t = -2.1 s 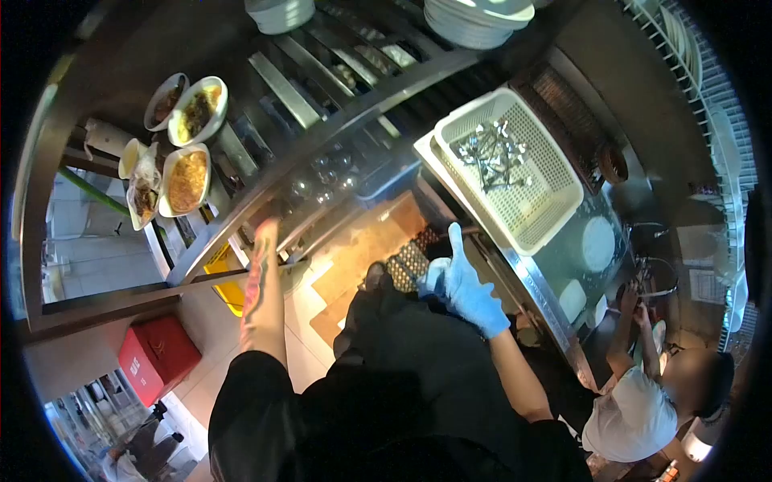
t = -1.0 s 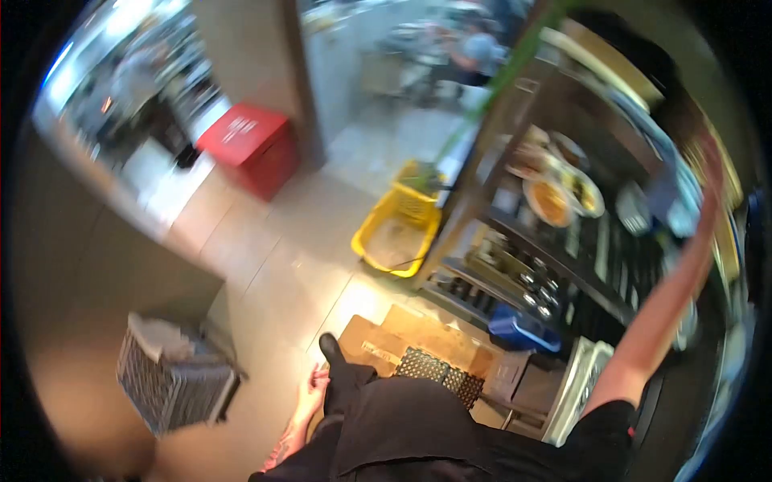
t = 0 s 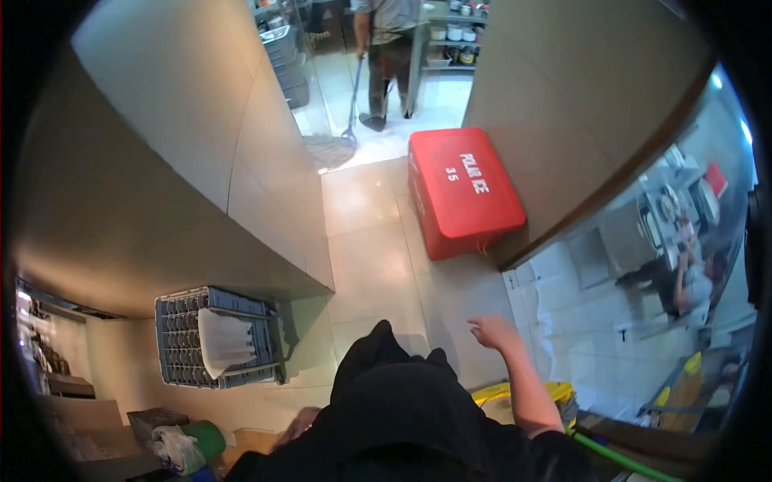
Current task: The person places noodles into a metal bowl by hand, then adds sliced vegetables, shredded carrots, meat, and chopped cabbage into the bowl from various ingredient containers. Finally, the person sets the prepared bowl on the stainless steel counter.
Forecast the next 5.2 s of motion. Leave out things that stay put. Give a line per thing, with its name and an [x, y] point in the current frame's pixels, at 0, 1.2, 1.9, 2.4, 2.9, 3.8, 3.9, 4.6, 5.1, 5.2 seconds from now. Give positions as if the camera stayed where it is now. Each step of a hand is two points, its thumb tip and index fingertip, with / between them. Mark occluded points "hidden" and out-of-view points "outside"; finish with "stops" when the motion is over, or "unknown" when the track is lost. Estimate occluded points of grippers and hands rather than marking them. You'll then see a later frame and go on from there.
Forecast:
clear plastic curtain strips: [316, 84] [316, 84] [311, 52] [316, 50] hidden hidden hidden hidden [390, 6] [390, 6]
clear plastic curtain strips: [417, 60] [417, 60] outside [454, 6] [483, 59] hidden hidden hidden hidden hidden
left hand: [314, 391]/[314, 393] [291, 122]/[291, 121] [360, 17]/[357, 9] [329, 23]/[320, 17] [372, 79]/[368, 81] [381, 97]/[377, 102] [395, 86]/[392, 91] [418, 88]/[417, 93] [407, 81]/[405, 84] [407, 79]/[406, 82]
right hand: [475, 328]/[470, 318] [404, 83]/[399, 79] outside outside outside [478, 89]/[475, 94] [486, 74]/[484, 80] [483, 83]/[483, 89] stops

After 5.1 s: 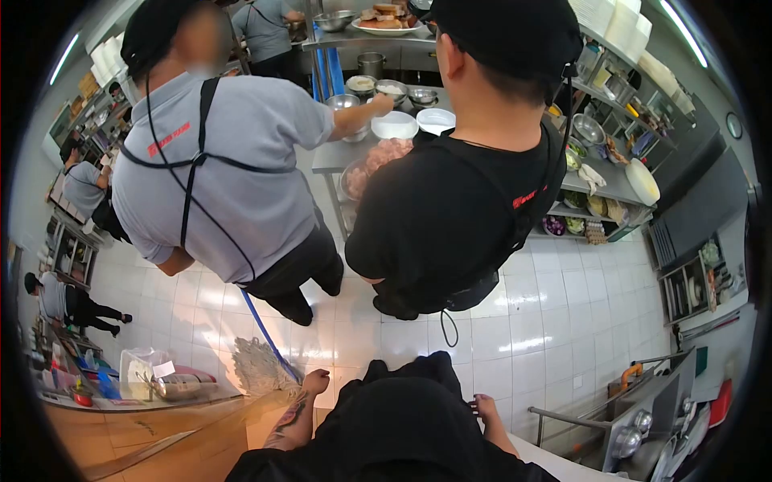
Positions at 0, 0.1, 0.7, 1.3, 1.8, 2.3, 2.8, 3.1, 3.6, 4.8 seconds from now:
left hand: [327, 374]/[328, 370] [326, 374]/[328, 370] [350, 394]/[346, 390] [350, 397]/[353, 390] [350, 398]/[348, 391] [356, 385]/[353, 378] [357, 385]/[354, 378] [355, 388]/[351, 381] [355, 393]/[351, 385] [420, 361]/[412, 359]
right hand: [476, 392]/[472, 393] [470, 396]/[468, 397] [484, 382]/[484, 372] [488, 401]/[488, 390] [484, 405]/[481, 391] [480, 409]/[481, 396] [483, 404]/[484, 390] [481, 406]/[484, 391] [480, 404]/[482, 391] [519, 276]/[512, 269]

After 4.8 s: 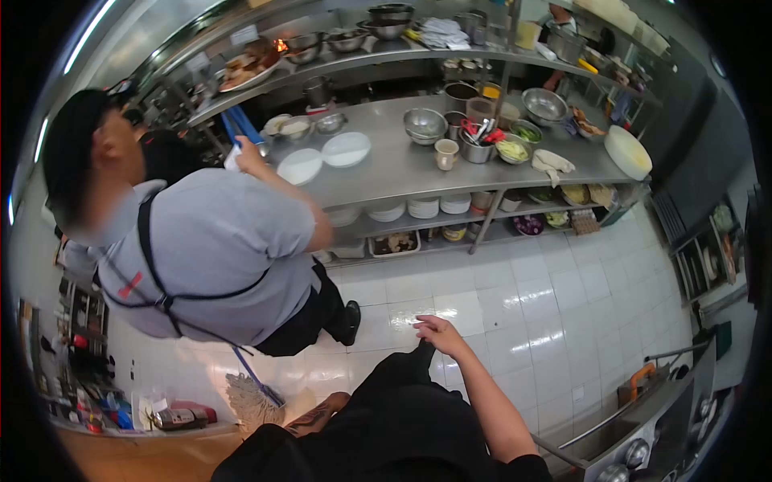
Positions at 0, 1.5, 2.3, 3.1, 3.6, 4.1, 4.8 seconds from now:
small white square dish: hidden hidden [471, 222] [586, 166] [599, 151] stops
left hand: [355, 401]/[351, 397] [445, 208]/[445, 209] [459, 232]/[450, 230] [458, 271]/[447, 274] [450, 350]/[441, 360] [435, 276]/[433, 282] [425, 212]/[421, 211]
right hand: [422, 322]/[419, 313] [451, 210]/[455, 210] [483, 232]/[486, 226] [585, 176]/[582, 173] [599, 160]/[595, 162] [529, 233]/[525, 236] [492, 184]/[492, 198]

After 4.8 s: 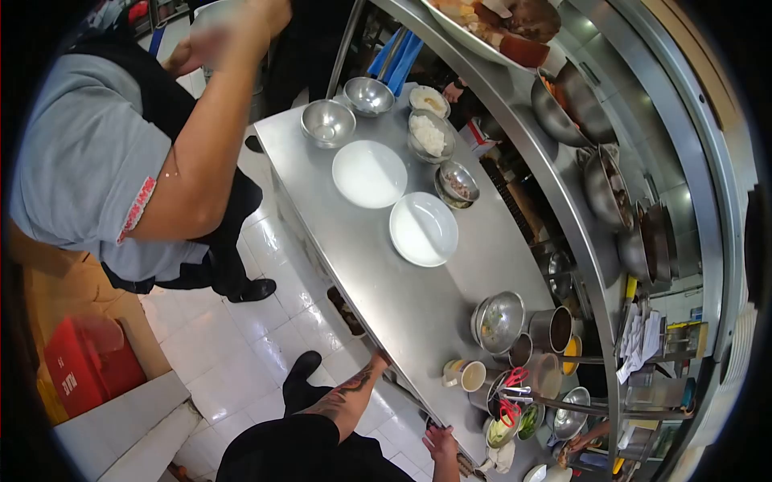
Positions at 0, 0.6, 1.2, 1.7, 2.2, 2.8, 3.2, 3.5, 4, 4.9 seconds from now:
small metal bowl of chopped meat: [457, 182] [457, 182] [457, 182] [457, 182] [456, 186] [414, 303] [414, 389] [388, 441] outside [429, 441]
left hand: [395, 345]/[396, 337] [384, 335]/[381, 323] [365, 345]/[348, 335] [354, 372]/[351, 376] [453, 180]/[439, 175] [399, 314]/[399, 308] [404, 409]/[400, 404] [377, 459]/[374, 451] outside [423, 451]/[420, 448]
right hand: [452, 422]/[436, 423] [449, 427]/[437, 428] [452, 424]/[435, 426] [450, 424]/[435, 422] [451, 424]/[438, 425] [449, 424]/[433, 423] [449, 454]/[440, 451] outside [453, 465]/[458, 456] [447, 423]/[447, 419]

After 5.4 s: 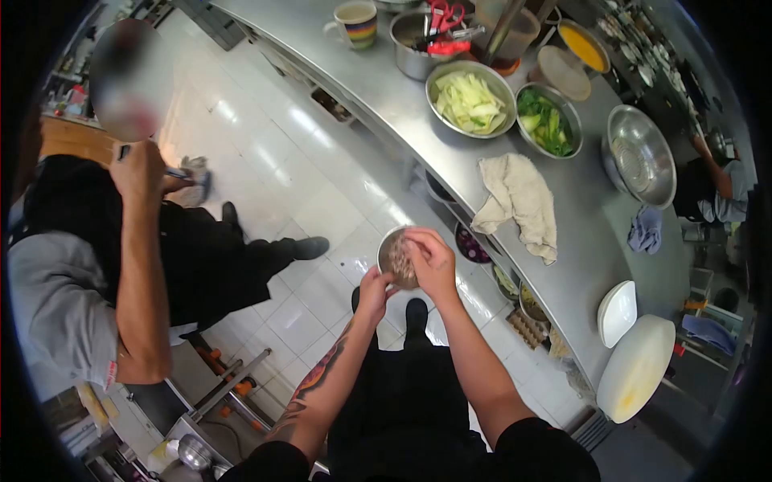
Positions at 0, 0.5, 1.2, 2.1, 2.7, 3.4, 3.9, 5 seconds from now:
small metal bowl of chopped meat: [403, 257] [347, 376] [216, 414] [133, 359] [86, 232] [70, 136] [138, 53] [181, 24]
left hand: [393, 273]/[393, 263] [325, 392]/[330, 384] [193, 427]/[198, 429] [127, 381]/[126, 377] [75, 258]/[76, 257] [62, 151]/[63, 149] [124, 50]/[124, 50] [174, 12]/[171, 11]
right hand: [414, 239]/[408, 235] [362, 374]/[358, 364] [208, 436]/[215, 425] [140, 377]/[146, 368] [123, 298]/[131, 295] [74, 108]/[78, 102] [181, 271]/[189, 280] [170, 29]/[180, 30]

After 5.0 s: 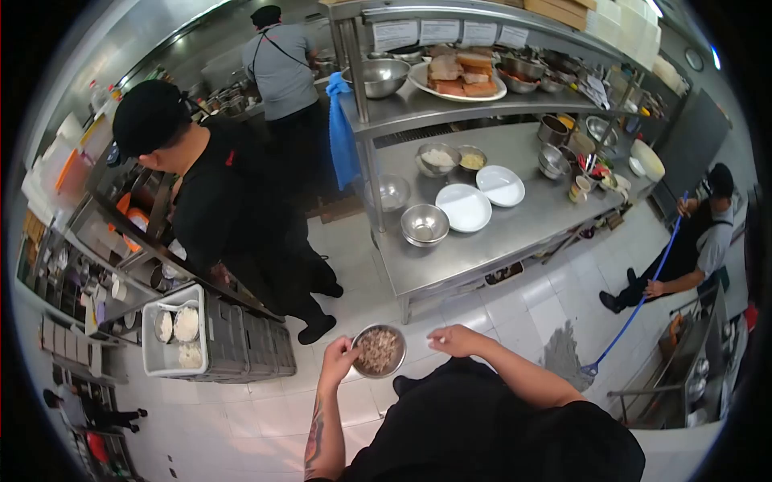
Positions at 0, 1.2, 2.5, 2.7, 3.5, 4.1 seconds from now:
small metal bowl of chopped meat: [378, 351] [500, 153] [512, 137] [512, 137] hidden hidden
left hand: [360, 346]/[349, 351] [446, 289]/[448, 294] [377, 357]/[374, 361] [374, 378]/[372, 379] [387, 310]/[384, 313] [407, 225]/[397, 222]
right hand: [430, 348]/[430, 339] [509, 148]/[511, 150] [519, 52]/[522, 35] [529, 59]/[532, 38] [498, 121]/[489, 94] [559, 391]/[558, 396]

